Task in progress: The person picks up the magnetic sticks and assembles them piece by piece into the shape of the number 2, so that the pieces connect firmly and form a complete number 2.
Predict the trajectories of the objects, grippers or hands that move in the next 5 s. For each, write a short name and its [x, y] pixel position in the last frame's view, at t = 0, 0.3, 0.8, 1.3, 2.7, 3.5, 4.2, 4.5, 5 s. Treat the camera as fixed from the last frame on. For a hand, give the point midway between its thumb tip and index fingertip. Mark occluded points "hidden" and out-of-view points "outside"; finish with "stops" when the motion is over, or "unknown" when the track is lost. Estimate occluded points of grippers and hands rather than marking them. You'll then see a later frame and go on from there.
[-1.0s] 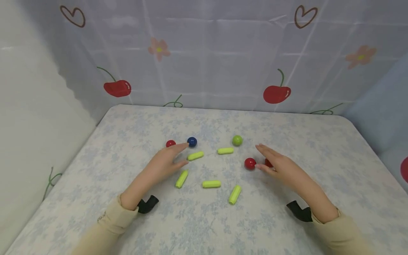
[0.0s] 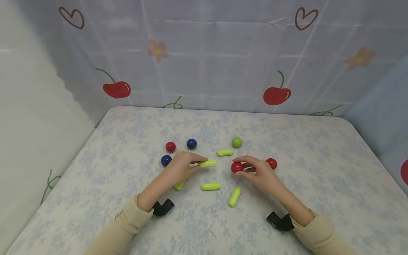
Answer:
yellow-green magnetic stick: [208, 164] [215, 171] [216, 169] [218, 167] [213, 169] [209, 168] [209, 168] stops
red magnetic ball: [237, 168] [230, 170] [231, 169] [233, 168] [228, 170] [223, 169] [224, 169] stops
blue magnetic ball: [166, 161] [166, 161] [166, 161] [166, 161] [198, 168] stops
yellow-green magnetic stick: [235, 197] [235, 197] [235, 197] [235, 197] [235, 197] [234, 198] [227, 190] [224, 188] [226, 187]
left hand: [206, 164] [213, 172] [207, 164] [170, 155] [214, 171] [212, 170] [212, 170] [212, 172] [213, 168]
right hand: [237, 169] [230, 171] [231, 170] [233, 169] [229, 170] [234, 199] [227, 189] [226, 183] [227, 173]

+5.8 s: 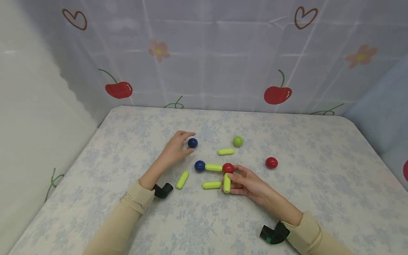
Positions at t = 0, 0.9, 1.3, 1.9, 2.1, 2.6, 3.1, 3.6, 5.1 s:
yellow-green magnetic stick: [227, 183] [227, 183] [227, 182] [226, 182] [228, 180] [228, 180] [228, 179] [227, 176] [226, 172]
blue magnetic ball: [193, 143] [222, 201] [223, 198] [225, 198] [226, 196] [227, 195] [227, 195] [226, 191] [225, 190]
red magnetic ball: [169, 144] [169, 144] [169, 144] [169, 144] [169, 144] [169, 144] [169, 144] [169, 144] [179, 150]
left hand: [196, 142] [225, 199] [225, 197] [225, 196] [215, 189] [208, 187] [209, 192] [210, 191] [184, 153]
right hand: [228, 172] [229, 172] [229, 172] [229, 170] [231, 170] [231, 169] [232, 168] [233, 164] [218, 190]

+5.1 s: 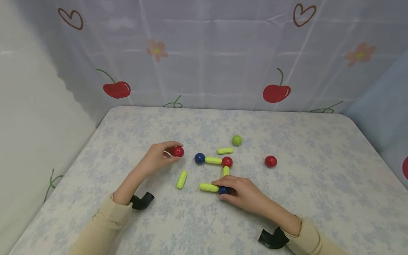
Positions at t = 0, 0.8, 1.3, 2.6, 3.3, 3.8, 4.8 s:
yellow-green magnetic stick: [214, 161] [213, 161] [215, 161] [214, 160] [212, 159] [207, 156] [207, 155]
red magnetic ball: [227, 162] [227, 162] [229, 163] [228, 162] [225, 160] [221, 156] [219, 155]
yellow-green magnetic stick: [226, 172] [226, 172] [227, 172] [226, 172] [224, 169] [220, 164] [219, 168]
blue magnetic ball: [224, 190] [224, 190] [225, 189] [224, 189] [223, 186] [220, 182] [218, 182]
yellow-green magnetic stick: [209, 188] [209, 188] [209, 188] [208, 187] [206, 186] [204, 183] [203, 182]
red magnetic ball: [178, 152] [193, 186] [193, 185] [193, 185] [191, 184] [189, 182] [187, 180]
yellow-green magnetic stick: [182, 180] hidden hidden [187, 205] [189, 202] [187, 201] [184, 197]
green magnetic ball: [237, 140] [237, 140] [237, 140] [237, 140] [237, 140] [237, 140] [224, 161]
left hand: [184, 153] [198, 189] [198, 186] [190, 192] [193, 188] [193, 183] [191, 183]
right hand: [217, 190] [216, 190] [214, 190] [214, 189] [212, 187] [210, 179] [223, 164]

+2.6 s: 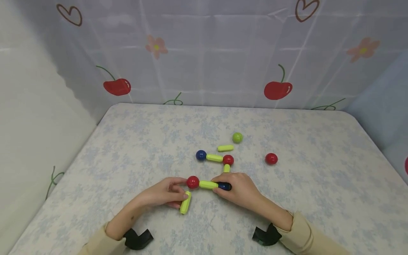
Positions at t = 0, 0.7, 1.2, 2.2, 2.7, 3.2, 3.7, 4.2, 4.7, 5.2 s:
yellow-green magnetic stick: [214, 158] [212, 156] [207, 154] [207, 153] [207, 153] stops
red magnetic ball: [228, 160] [225, 158] [221, 154] [220, 153] stops
blue magnetic ball: [201, 155] [198, 154] [194, 152] [193, 151] [194, 151] stops
yellow-green magnetic stick: [226, 169] [224, 167] [220, 162] [219, 166] [219, 165] stops
blue magnetic ball: [224, 186] [223, 183] [220, 179] [218, 179] [218, 179] [218, 177] stops
yellow-green magnetic stick: [208, 185] [206, 183] [204, 180] [203, 179] [203, 179] [204, 177] stops
red magnetic ball: [193, 182] [191, 181] [189, 180] [188, 178] [188, 178] [189, 176] stops
yellow-green magnetic stick: [186, 203] [188, 199] [187, 197] [186, 194] [186, 194] [187, 191] stops
green magnetic ball: [237, 137] [237, 137] [237, 137] [224, 158] [184, 215] [184, 209] stops
red magnetic ball: [272, 159] [272, 159] [272, 159] [272, 159] [272, 159] [272, 159] [272, 159] [270, 158] [269, 156] [265, 154]
left hand: [190, 189] [193, 185] [193, 180] [191, 180] [191, 181] stops
right hand: [214, 187] [212, 185] [210, 177] [223, 162] [186, 215] [186, 208] [213, 205] [269, 152] [263, 153] [233, 146]

